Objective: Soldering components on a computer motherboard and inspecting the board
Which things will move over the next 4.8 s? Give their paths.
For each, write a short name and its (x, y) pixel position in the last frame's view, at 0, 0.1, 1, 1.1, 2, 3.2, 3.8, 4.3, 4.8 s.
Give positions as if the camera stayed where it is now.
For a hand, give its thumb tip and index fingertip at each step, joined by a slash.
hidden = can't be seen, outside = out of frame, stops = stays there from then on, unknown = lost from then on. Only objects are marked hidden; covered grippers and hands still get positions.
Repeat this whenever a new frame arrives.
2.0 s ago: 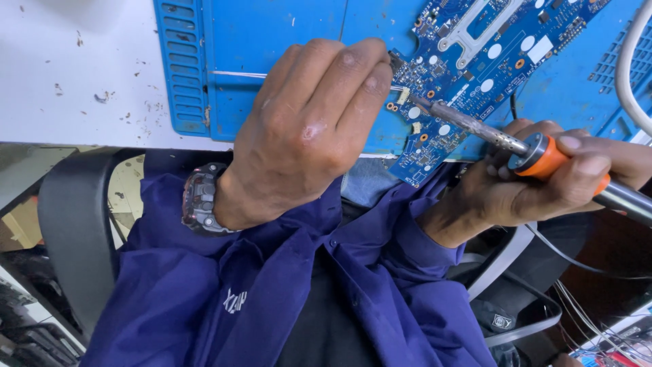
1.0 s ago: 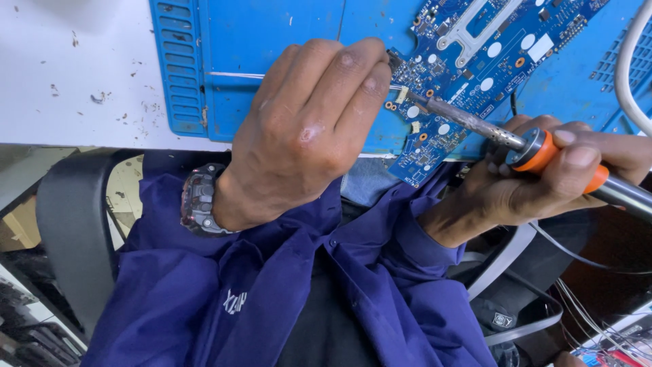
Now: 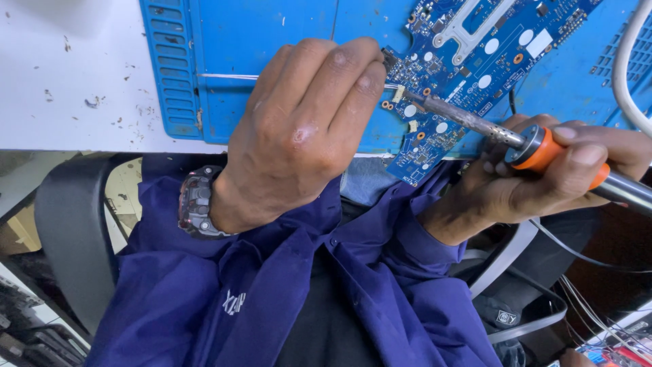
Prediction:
orange and black soldering iron: (545, 152) (545, 152) (540, 156) (537, 158) (536, 153) (533, 156) (528, 157) (530, 159) (528, 164)
left hand: (373, 52)/(371, 73) (372, 52)/(372, 73) (375, 47)/(375, 69) (375, 48)/(376, 69) (377, 45)/(375, 57) (372, 48)/(366, 69) (373, 53)/(367, 74) stops
right hand: (585, 149)/(569, 142) (588, 150)/(569, 146) (575, 146)/(561, 142) (571, 154)/(572, 142) (576, 160)/(535, 155) (578, 162)/(531, 160) (572, 155)/(550, 146) (565, 160)/(541, 144) (569, 163)/(543, 163)

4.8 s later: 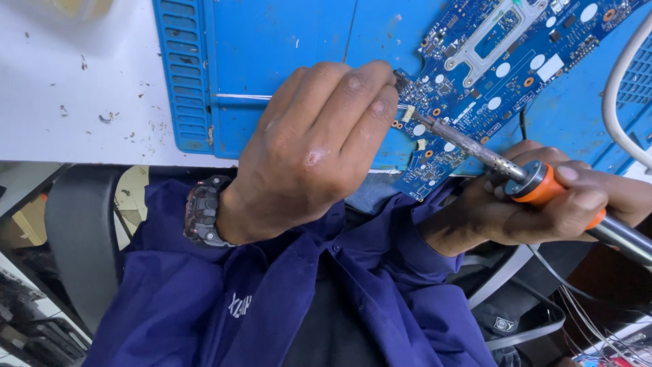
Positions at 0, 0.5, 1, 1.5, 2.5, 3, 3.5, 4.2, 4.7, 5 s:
orange and black soldering iron: (542, 186) (540, 188) (536, 187) (539, 185) (543, 176) (544, 170) (543, 173) (547, 172) (543, 175) (542, 174)
metal tweezers: (310, 102) (308, 100) (306, 100) (308, 101) (305, 95) (305, 98) (303, 96) (306, 92) (305, 94) (303, 88)
left hand: (392, 74)/(387, 96) (388, 72)/(381, 97) (384, 74)/(380, 96) (388, 72)/(383, 94) (384, 69)/(384, 86) (377, 71)/(374, 100) (367, 65)/(374, 94) (380, 64)/(377, 97) (386, 70)/(375, 97) (372, 61)/(371, 98)
right hand: (586, 189)/(557, 184) (579, 194)/(524, 193) (571, 204)/(561, 163) (575, 196)/(563, 168) (576, 175)/(558, 168) (531, 170)/(590, 169) (578, 163)/(544, 187) (588, 176)/(556, 162) (581, 177)/(566, 169) (579, 179)/(563, 167)

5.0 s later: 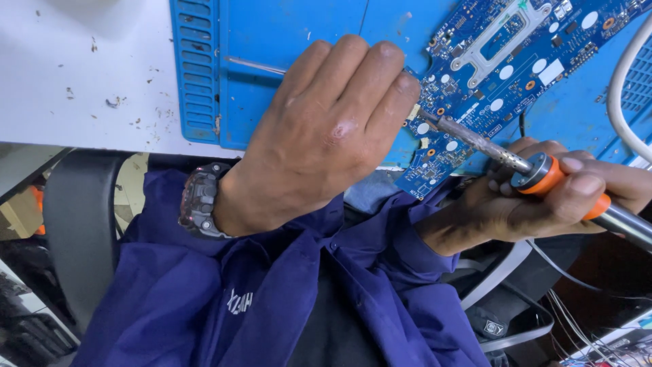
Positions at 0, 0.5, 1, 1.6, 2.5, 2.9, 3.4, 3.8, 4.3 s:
orange and black soldering iron: (547, 176) (547, 176) (555, 174) (563, 176) (566, 173) (567, 173) (549, 187) (544, 176) (541, 176)
metal tweezers: (321, 84) (321, 81) (320, 79) (335, 78) (348, 73) stops
left hand: (390, 60)/(387, 96) (397, 62)/(391, 93) (388, 57)/(388, 91) (410, 60)/(401, 92) (424, 61)/(423, 78) (427, 62)/(422, 80) (425, 58)/(416, 82) stops
right hand: (584, 181)/(566, 170) (593, 179)/(570, 169) (603, 176)/(579, 176) (609, 172)/(591, 176) (610, 166)/(601, 172) (616, 170)/(600, 169) (525, 179)/(585, 178) (583, 168)/(581, 170) (569, 178)/(572, 171)

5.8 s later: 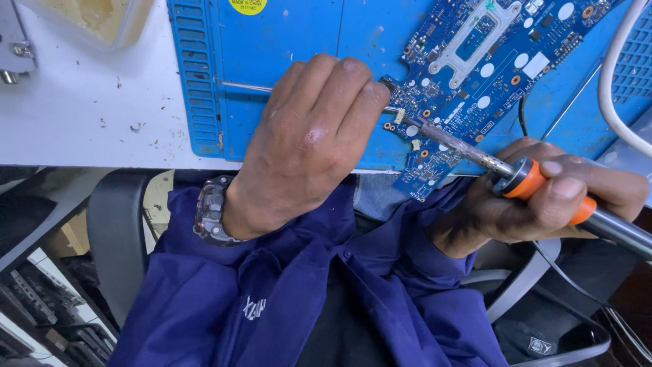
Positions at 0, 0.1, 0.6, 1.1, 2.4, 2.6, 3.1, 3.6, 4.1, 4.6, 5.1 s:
metal tweezers: (309, 97) (309, 97) (313, 116) (319, 113) (317, 102) stops
left hand: (373, 76)/(372, 99) (368, 73)/(373, 100) (361, 115)/(366, 132) (366, 111)/(369, 128) (382, 89)/(377, 103) (378, 82)/(375, 104) (378, 79)/(376, 107) (381, 80)/(376, 105) (381, 78)/(376, 102) (376, 78)/(373, 103) (370, 79)/(373, 104)
right hand: (564, 175)/(557, 171) (568, 175)/(555, 168) (569, 183)/(565, 185) (571, 183)/(557, 176) (568, 176)/(557, 178) (567, 171)/(560, 174) (565, 166)/(562, 172) (573, 170)/(566, 174) (574, 182)/(560, 174) stops

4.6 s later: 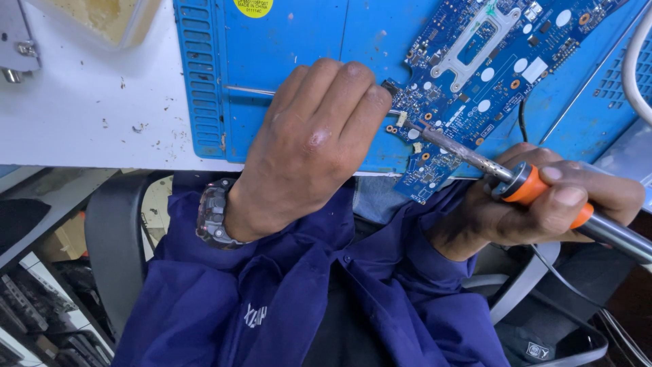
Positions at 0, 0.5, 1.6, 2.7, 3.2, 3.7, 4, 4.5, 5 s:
blue laptop motherboard: (493, 56) (493, 56) (493, 56) (493, 56) (493, 56) (493, 56) (493, 56) (542, 72) (420, 58)
orange and black soldering iron: (529, 186) (528, 185) (570, 201) (630, 206) (619, 206) (618, 217) (645, 270) outside outside
metal tweezers: (313, 101) (312, 102) (320, 185) outside outside outside outside (371, 303) outside
left hand: (375, 80)/(372, 105) (369, 82)/(372, 107) (372, 160)/(360, 163) unknown
right hand: (566, 188)/(557, 183) (566, 177)/(557, 179) (622, 203)/(591, 191) outside/(639, 196) outside/(626, 190) outside/(623, 199) outside outside outside

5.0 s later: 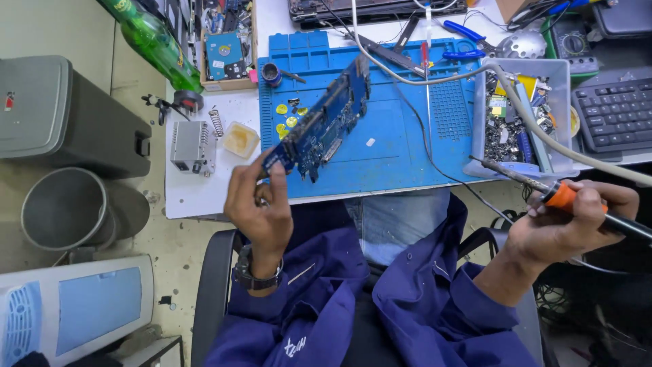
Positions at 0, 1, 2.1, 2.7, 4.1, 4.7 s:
blue laptop motherboard: (324, 122) (370, 167) (384, 195) (384, 205) (412, 183) (387, 145)
orange and black soldering iron: (565, 198) (573, 173) (540, 179) (564, 200) (554, 186) (499, 189)
left hand: (275, 167)/(271, 149) (271, 177)/(271, 165) (280, 188)/(283, 177) (279, 186)/(281, 180) (338, 199)/(332, 181) (388, 196)/(367, 177)
right hand: (590, 193)/(580, 196) (579, 191)/(545, 161) (496, 182)/(547, 173) (512, 210)/(574, 206) (513, 192)/(562, 186) (447, 192)/(500, 194)

